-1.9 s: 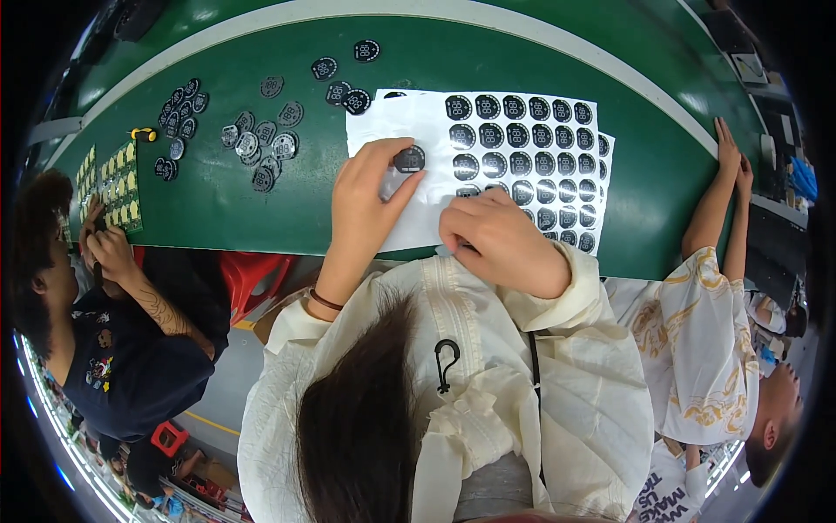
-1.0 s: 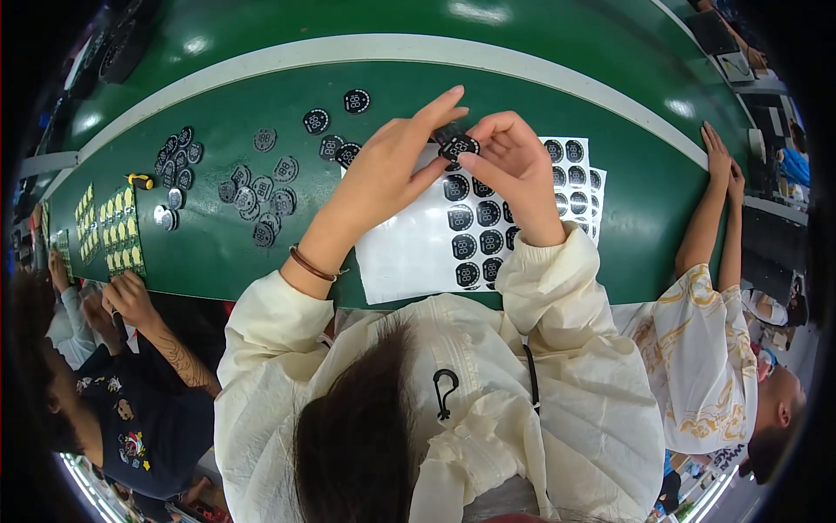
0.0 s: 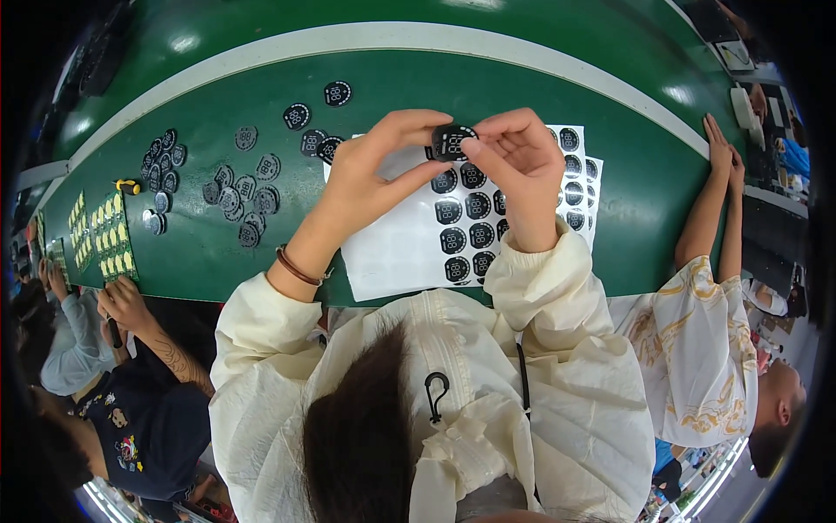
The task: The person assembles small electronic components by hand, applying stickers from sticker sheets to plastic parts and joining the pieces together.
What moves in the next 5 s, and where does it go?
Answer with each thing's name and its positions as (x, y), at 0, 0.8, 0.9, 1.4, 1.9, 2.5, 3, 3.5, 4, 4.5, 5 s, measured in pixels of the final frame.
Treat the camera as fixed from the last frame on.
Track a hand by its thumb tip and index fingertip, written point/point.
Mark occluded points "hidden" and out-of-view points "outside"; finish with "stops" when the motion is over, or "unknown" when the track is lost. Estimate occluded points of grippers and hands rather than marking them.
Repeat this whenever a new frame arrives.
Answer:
round dark plastic disc: (451, 140) (449, 146) (450, 147) (444, 153) (406, 129) (390, 129) (323, 120) stops
round dark plastic disc: hidden hidden hidden hidden hidden hidden hidden (243, 134) (381, 121) (415, 139) (432, 71)
round black display sticker: (456, 143) (453, 148) (452, 148) (444, 153) (406, 129) (390, 129) hidden hidden hidden hidden hidden
round black display sticker: hidden hidden hidden hidden hidden hidden (436, 146) (436, 146) (436, 146) (442, 152) (507, 100)
left hand: (441, 165)/(443, 115) (442, 171)/(446, 124) (441, 172)/(448, 125) (434, 167)/(446, 133) (410, 152)/(391, 98) (400, 151)/(373, 97) (300, 127)/(284, 89) (255, 137)/(234, 125) (391, 143)/(391, 105) (418, 158)/(414, 127) (452, 109)/(442, 72)
right hand: (468, 145)/(484, 125) (463, 153)/(477, 140) (462, 153)/(475, 140) (454, 148)/(469, 144) (461, 140)/(472, 168) (445, 148)/(461, 170) (444, 148)/(458, 166) (448, 162)/(462, 149) (441, 150)/(452, 129) (456, 152)/(465, 137) (514, 102)/(510, 92)

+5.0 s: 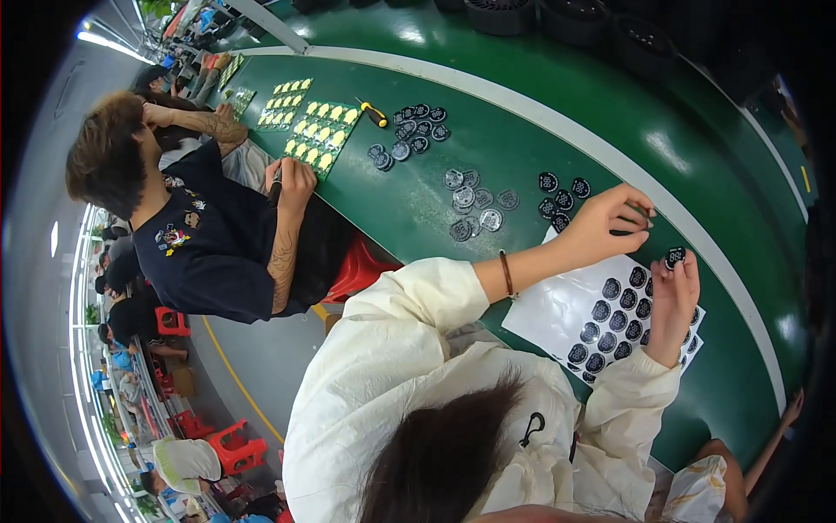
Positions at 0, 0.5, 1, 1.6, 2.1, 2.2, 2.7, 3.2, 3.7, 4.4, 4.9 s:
round dark plastic disc: (643, 214) (645, 247) (645, 247) (641, 242) (643, 245) (643, 246) (644, 251) (646, 257) (639, 255) stops
round black display sticker: (675, 258) (652, 260) (647, 254) stops
left hand: (640, 246)/(648, 219) (637, 269)/(648, 236) (636, 270)/(651, 237) (631, 267)/(646, 232) unknown
right hand: (674, 263)/(675, 256) (665, 263)/(661, 256) (658, 258)/(656, 254) (657, 260)/(657, 251) (653, 260)/(655, 258) (655, 260)/(657, 259) (654, 260)/(658, 265) (654, 265)/(658, 265) (647, 263)/(655, 259) (645, 261)/(652, 259) (642, 261)/(648, 260)

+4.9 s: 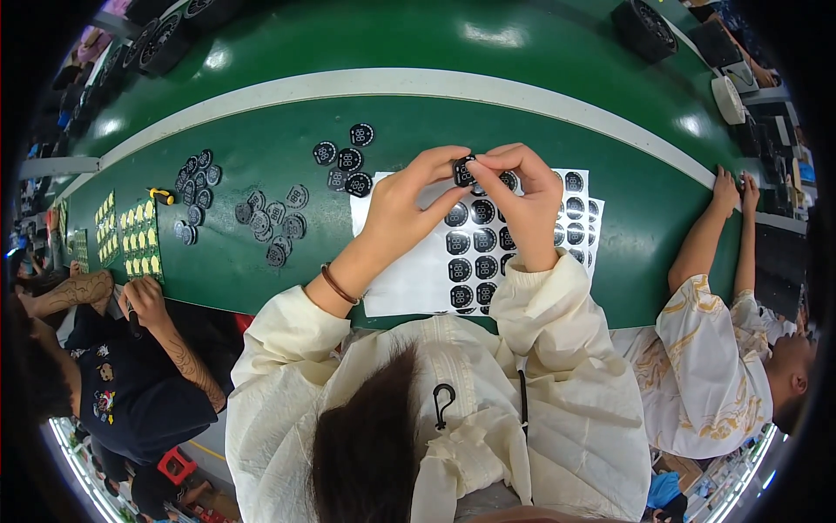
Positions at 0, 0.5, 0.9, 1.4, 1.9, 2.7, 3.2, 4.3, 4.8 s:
round dark plastic disc: (465, 171) (460, 177) (395, 170) (325, 168) stops
round dark plastic disc: hidden hidden hidden (293, 195) (331, 173) (431, 143) (435, 157) (451, 170) (462, 165)
left hand: (462, 191)/(462, 148) (453, 188)/(461, 156) (340, 163)/(333, 131) (302, 202)/(287, 183) (335, 183)/(321, 159) (437, 157)/(432, 126) (445, 172)/(442, 144) (446, 168)/(443, 157) (462, 183)/(461, 144)
right hand: (473, 168)/(480, 163) (468, 164)/(478, 163) (476, 155)/(471, 167) (461, 178)/(466, 172) (458, 214)/(466, 200) (453, 229)/(459, 202) (449, 231)/(461, 206) (459, 188)/(465, 165) (480, 168)/(473, 159)

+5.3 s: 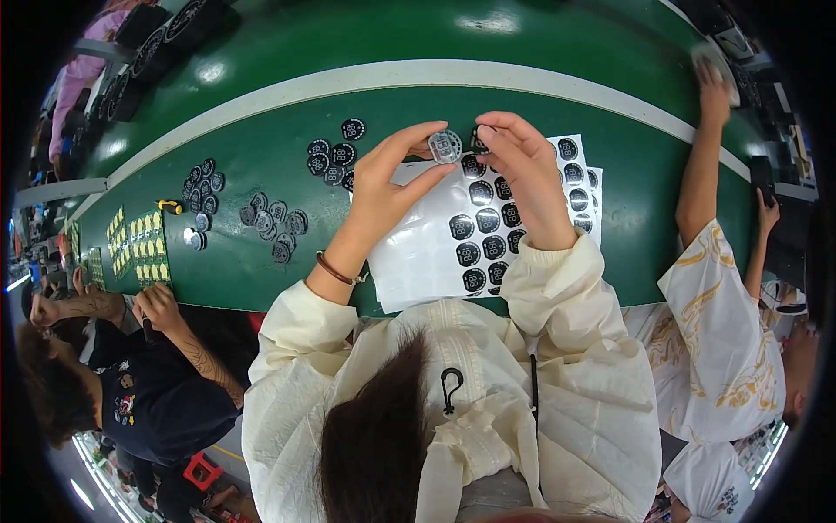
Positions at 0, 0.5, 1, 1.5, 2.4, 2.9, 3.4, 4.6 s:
round dark plastic disc: (445, 146) (447, 150) (453, 154) (451, 155) (452, 157) (451, 160) (427, 140) (350, 153)
round black display sticker: (481, 140) (462, 151) (457, 157) (452, 156) (451, 158) (450, 161) (426, 140) hidden
left hand: (448, 168)/(441, 124) (447, 171)/(447, 126) (447, 173)/(451, 127) (448, 175)/(453, 130) (448, 177)/(451, 133) (447, 179)/(451, 140) (424, 163)/(421, 121) (323, 217)/(311, 199)
right hand: (481, 137)/(475, 121) (465, 161)/(463, 126) (466, 154)/(474, 140) (461, 155)/(471, 145) (460, 156)/(470, 149) (456, 160)/(469, 154) (466, 136)/(477, 133) (479, 238)/(471, 181)

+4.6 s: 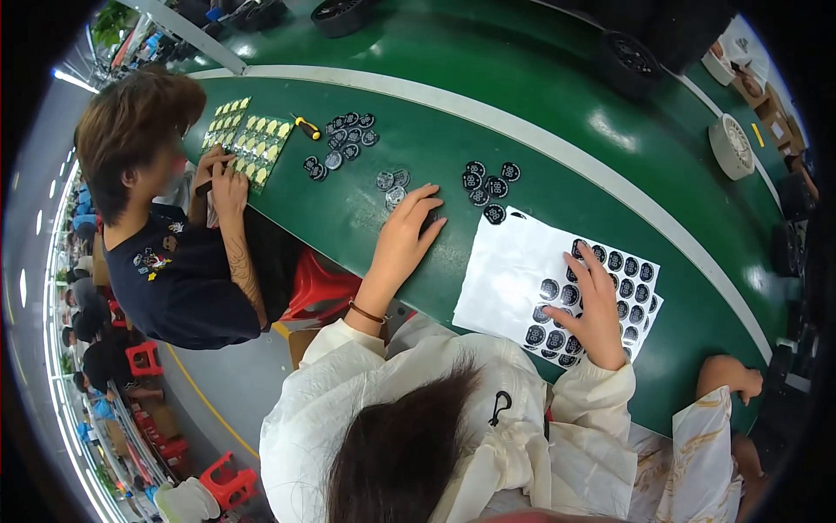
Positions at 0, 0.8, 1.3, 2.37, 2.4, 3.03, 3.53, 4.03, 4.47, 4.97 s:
round dark plastic disc: hidden (401, 199) (487, 185) (569, 222) (569, 222) (577, 228) (586, 238) (586, 248) (586, 253) (585, 256)
round black display sticker: hidden (579, 251) (579, 251) (576, 253) (576, 254) (611, 197) (607, 208) (589, 251) stops
left hand: (441, 222)/(441, 202) (417, 200)/(406, 185) (491, 192)/(489, 180) (574, 229)/(580, 219) (574, 229)/(580, 218) (572, 232)/(590, 200) (571, 255)/(588, 220) (572, 261)/(587, 228) (572, 266)/(590, 237) (568, 264)/(589, 237)
right hand: (554, 307)/(572, 259) (572, 282)/(587, 249) (572, 272)/(591, 244) (579, 262)/(590, 247) (579, 263)/(589, 248) (592, 233)/(615, 208) (595, 245)/(617, 216) (605, 245)/(600, 246) stops

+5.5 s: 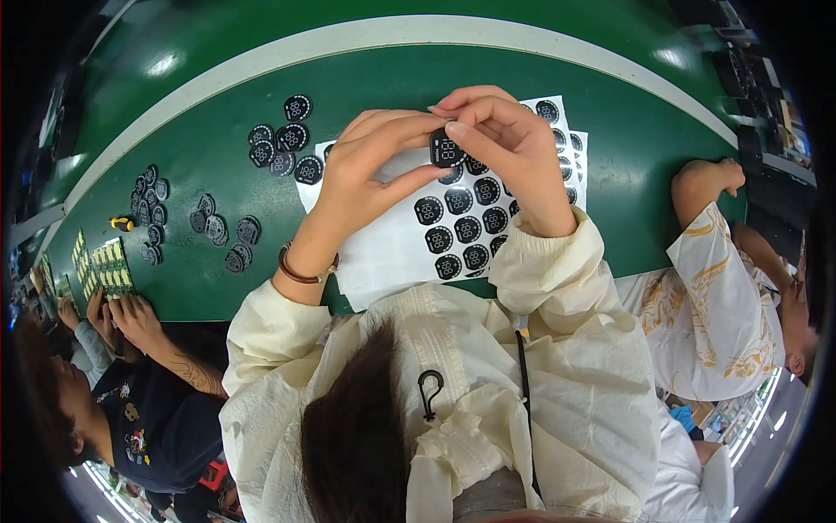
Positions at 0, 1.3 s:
round black display sticker: (447, 148) (448, 116)

